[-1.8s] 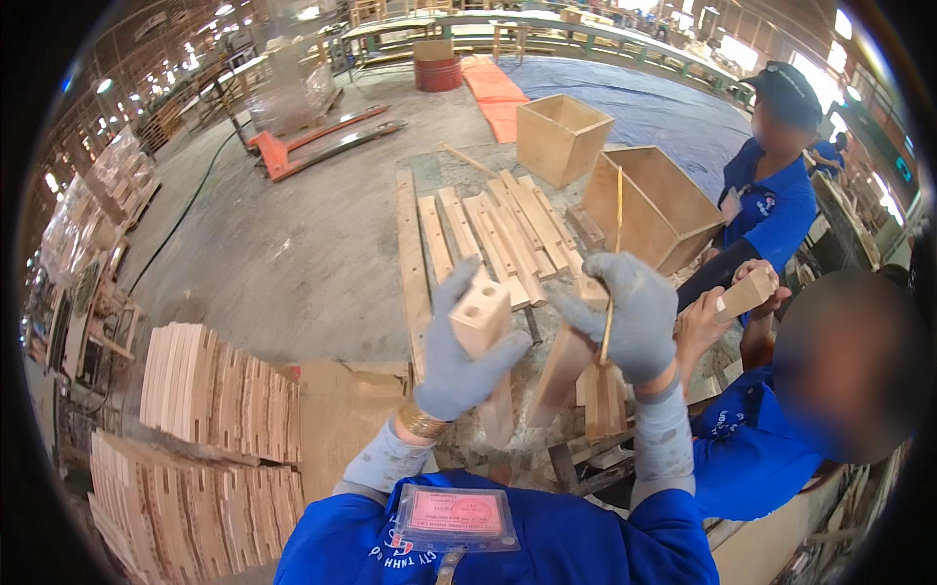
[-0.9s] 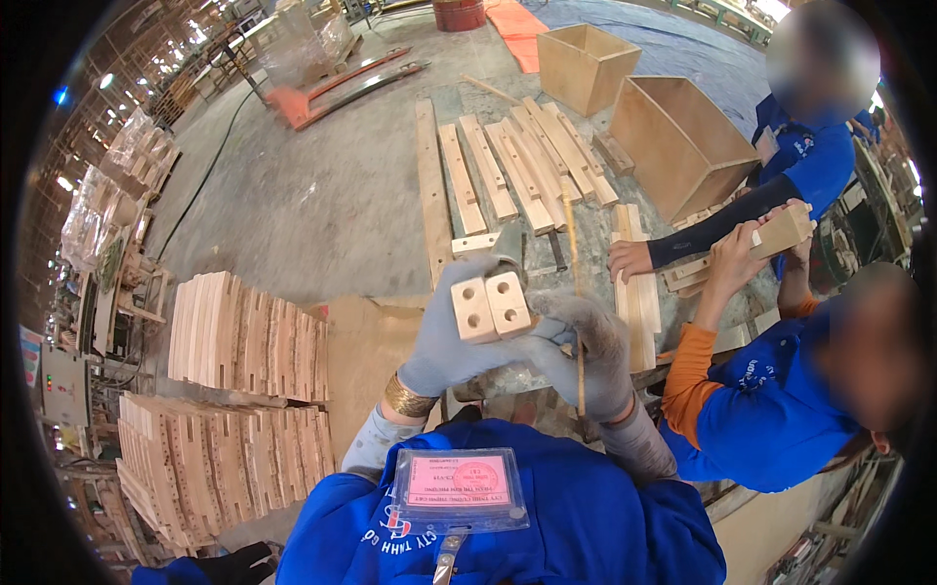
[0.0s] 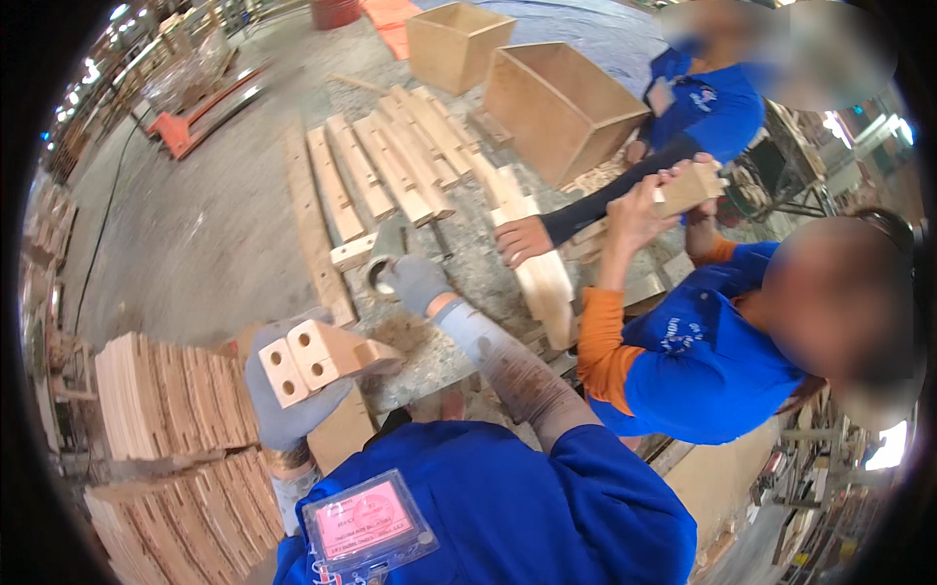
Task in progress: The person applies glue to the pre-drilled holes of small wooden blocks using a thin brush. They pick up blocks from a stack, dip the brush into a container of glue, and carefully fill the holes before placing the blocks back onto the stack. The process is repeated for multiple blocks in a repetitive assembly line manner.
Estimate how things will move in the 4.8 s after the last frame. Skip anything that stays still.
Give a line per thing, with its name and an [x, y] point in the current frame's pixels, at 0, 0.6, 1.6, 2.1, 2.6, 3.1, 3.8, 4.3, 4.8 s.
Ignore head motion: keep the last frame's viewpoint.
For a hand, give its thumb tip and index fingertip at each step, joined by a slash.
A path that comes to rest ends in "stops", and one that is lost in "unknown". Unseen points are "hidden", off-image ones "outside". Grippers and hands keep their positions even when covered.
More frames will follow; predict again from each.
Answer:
wooden block with two drilled holes: [283, 371] [287, 351] [298, 338] [367, 294] [427, 286] [424, 286] [421, 281] [416, 281] [323, 305]
wooden block with two drilled holes: [316, 354] [317, 328] [330, 313] [399, 274] [462, 272] [457, 270] [456, 267] [451, 265] [355, 281]
thin wooden glue stick: [418, 272] [407, 264] [446, 254] [519, 163] [546, 145] [495, 143] [468, 132] [545, 137] [555, 168]
left hand: [354, 380]/[309, 325] [353, 357]/[302, 305] [369, 342]/[312, 295] [415, 309]/[371, 263] [469, 312]/[436, 257] [464, 307]/[431, 256] [466, 304]/[433, 255] [461, 302]/[428, 252] [392, 315]/[340, 272]
right hand: [382, 274]/[394, 276] [389, 272]/[406, 282] [450, 242]/[442, 251] [517, 138]/[500, 147] [485, 164]/[502, 165] [444, 185]/[474, 187] [448, 203]/[429, 187] [489, 184]/[486, 174] [521, 176]/[511, 169]

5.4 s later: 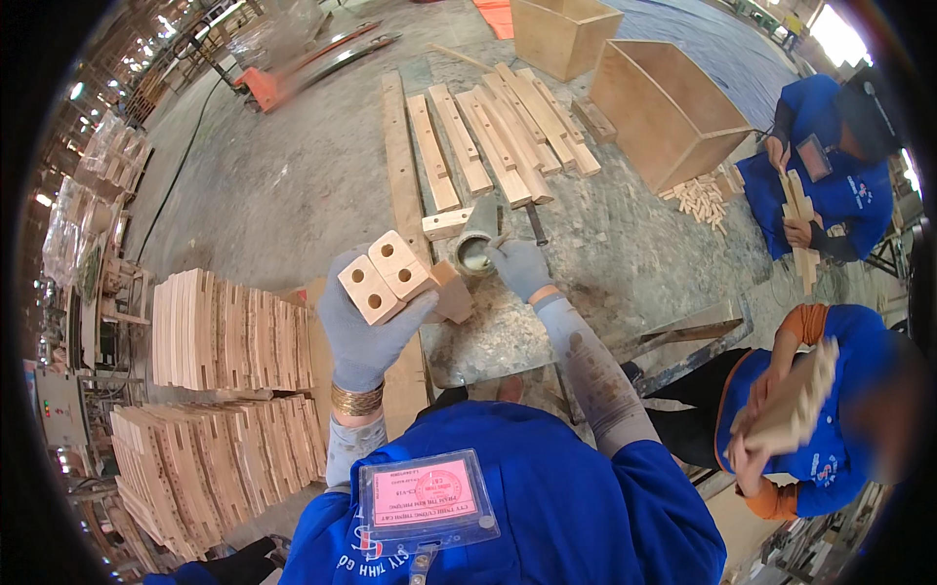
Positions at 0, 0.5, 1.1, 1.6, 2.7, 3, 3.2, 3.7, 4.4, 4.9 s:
wooden block with two drilled holes: [367, 290] [366, 284] [531, 271] [552, 266] [371, 288] [322, 312] [326, 307] [380, 293] [558, 258] [561, 260]
wooden block with two drilled holes: [398, 265] [398, 260] [570, 262] [588, 258] [411, 266] [355, 285] [358, 282] [418, 271] [595, 251] [599, 256]
thin wooden glue stick: [501, 244] [523, 246] [731, 189] [722, 202] [585, 196] [502, 241] [502, 239] [546, 220] [711, 171] [637, 159]
left hand: [432, 296]/[381, 255] [432, 291]/[381, 253] [575, 302]/[545, 239] [589, 302]/[561, 239] [449, 310]/[406, 250] [395, 317]/[339, 266] [398, 314]/[348, 269] [451, 308]/[402, 253] [591, 285]/[566, 226] [590, 283]/[570, 223]
right hand: [486, 248]/[501, 260] [518, 238]/[510, 253] [730, 159]/[706, 160] [663, 211]/[675, 215] [572, 196]/[576, 203] [490, 248]/[501, 255] [483, 246]/[495, 256] [554, 209]/[539, 218] [662, 168]/[655, 167] [608, 221]/[584, 192]

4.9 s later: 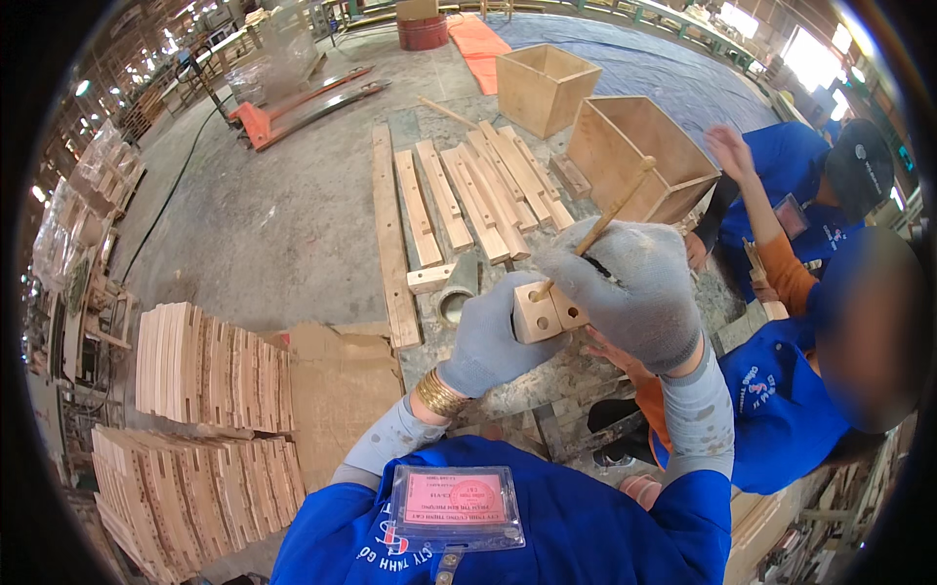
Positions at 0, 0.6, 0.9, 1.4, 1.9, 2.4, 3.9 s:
wooden block with two drilled holes: [536, 313] [526, 314] [357, 328] [332, 338] [359, 328] [512, 304] [539, 301]
wooden block with two drilled holes: [570, 309] [558, 302] [390, 308] [360, 317] [390, 310] [546, 294] [571, 291]
thin wooden glue stick: [599, 227] [619, 227] [542, 245] [473, 285] [498, 282] [679, 221] [598, 231]
left hand: [562, 333]/[543, 280] [559, 336]/[535, 283] [434, 347]/[389, 297] [397, 349]/[350, 304] [423, 343]/[377, 296] [551, 330]/[525, 276] [568, 326]/[544, 271]
right hand: [574, 280]/[553, 257] [590, 247]/[580, 222] [527, 252]/[533, 259] [459, 290]/[471, 299] [497, 276]/[486, 285] [680, 199]/[658, 212] [588, 250]/[580, 234]

